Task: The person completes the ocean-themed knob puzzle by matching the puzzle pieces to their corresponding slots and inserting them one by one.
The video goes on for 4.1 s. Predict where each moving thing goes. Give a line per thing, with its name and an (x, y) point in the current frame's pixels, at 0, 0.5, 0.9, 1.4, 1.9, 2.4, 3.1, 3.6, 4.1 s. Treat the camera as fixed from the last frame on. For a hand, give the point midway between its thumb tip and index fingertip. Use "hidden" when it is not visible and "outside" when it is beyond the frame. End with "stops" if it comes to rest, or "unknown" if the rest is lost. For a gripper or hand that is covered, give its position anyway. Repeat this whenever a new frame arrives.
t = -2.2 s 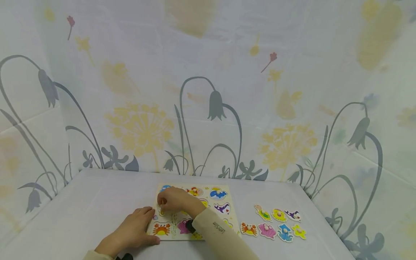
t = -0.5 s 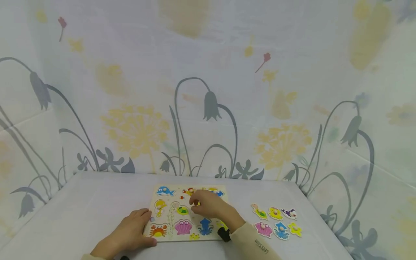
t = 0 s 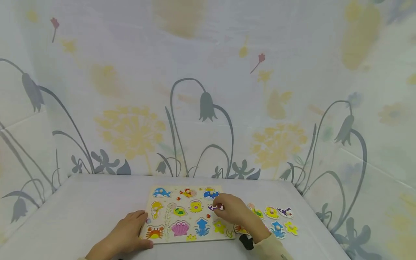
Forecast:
green turtle puzzle piece: (257, 212) (256, 211) (255, 210) (254, 209) (254, 210) (254, 210) (246, 208) (231, 211) (210, 208)
right hand: (215, 209) (235, 208) (247, 205) (255, 209) (256, 210) (256, 211) (247, 208) (231, 210) (211, 208)

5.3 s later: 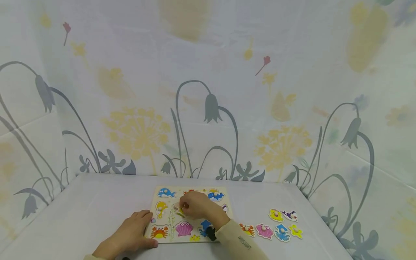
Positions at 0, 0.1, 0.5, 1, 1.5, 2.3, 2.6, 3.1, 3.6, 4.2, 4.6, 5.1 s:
yellow pufferfish puzzle piece: (276, 215) (276, 215) (276, 215) (276, 215) (276, 215) hidden hidden (274, 213) (275, 214) (275, 214) (270, 212) (249, 210)
right hand: (184, 210) (183, 210) (182, 211) (182, 211) (189, 208) (242, 208) (259, 209) (271, 211) (274, 213) (276, 213) (270, 210) (248, 209)

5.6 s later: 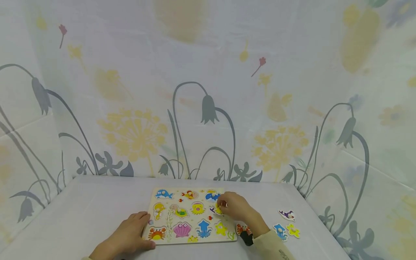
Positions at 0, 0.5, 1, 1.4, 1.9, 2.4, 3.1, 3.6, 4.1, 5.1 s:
yellow pufferfish puzzle piece: (221, 208) (205, 208) (196, 209) stops
right hand: (220, 207) (206, 207) (200, 207) (198, 207) (197, 207) (202, 205) (251, 208) (276, 211) (282, 213) (287, 214)

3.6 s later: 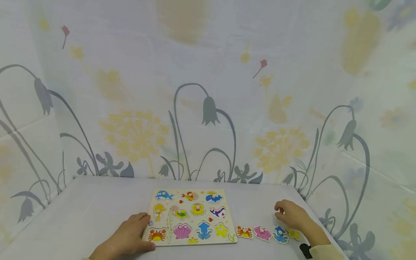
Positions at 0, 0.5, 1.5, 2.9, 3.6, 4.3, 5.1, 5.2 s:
purple whale puzzle piece: hidden (285, 215) (285, 215) (229, 207) (217, 211) stops
right hand: (276, 213) (282, 215) (288, 216) (233, 208) (221, 211) (220, 213) (230, 213) (233, 214)

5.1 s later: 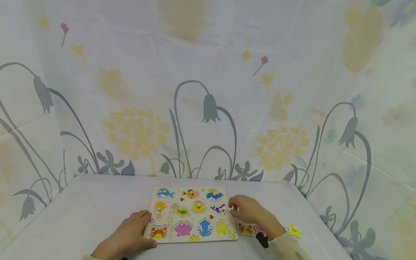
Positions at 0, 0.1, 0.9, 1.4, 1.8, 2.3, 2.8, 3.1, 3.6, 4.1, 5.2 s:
orange crab puzzle piece: (245, 229) (245, 229) (243, 229) (243, 229) (243, 228) (238, 224) (214, 220) (197, 222) (173, 227) (157, 231) (156, 231)
right hand: (231, 210) (234, 212) (243, 227) (244, 228) (245, 228) (240, 222) (215, 220) (198, 224) (175, 228) (163, 229) (158, 231)

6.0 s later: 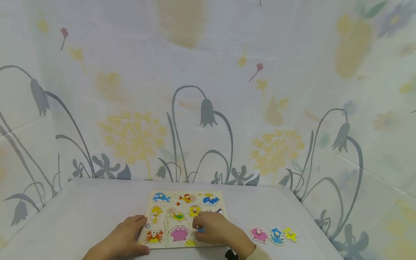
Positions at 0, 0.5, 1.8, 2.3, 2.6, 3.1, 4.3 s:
pink clam puzzle piece: (259, 235) hidden (256, 233) (256, 234) (254, 232) (249, 233) (218, 230)
right hand: (196, 232) (229, 227) (257, 232) (258, 233) (257, 232) (251, 231) (220, 229)

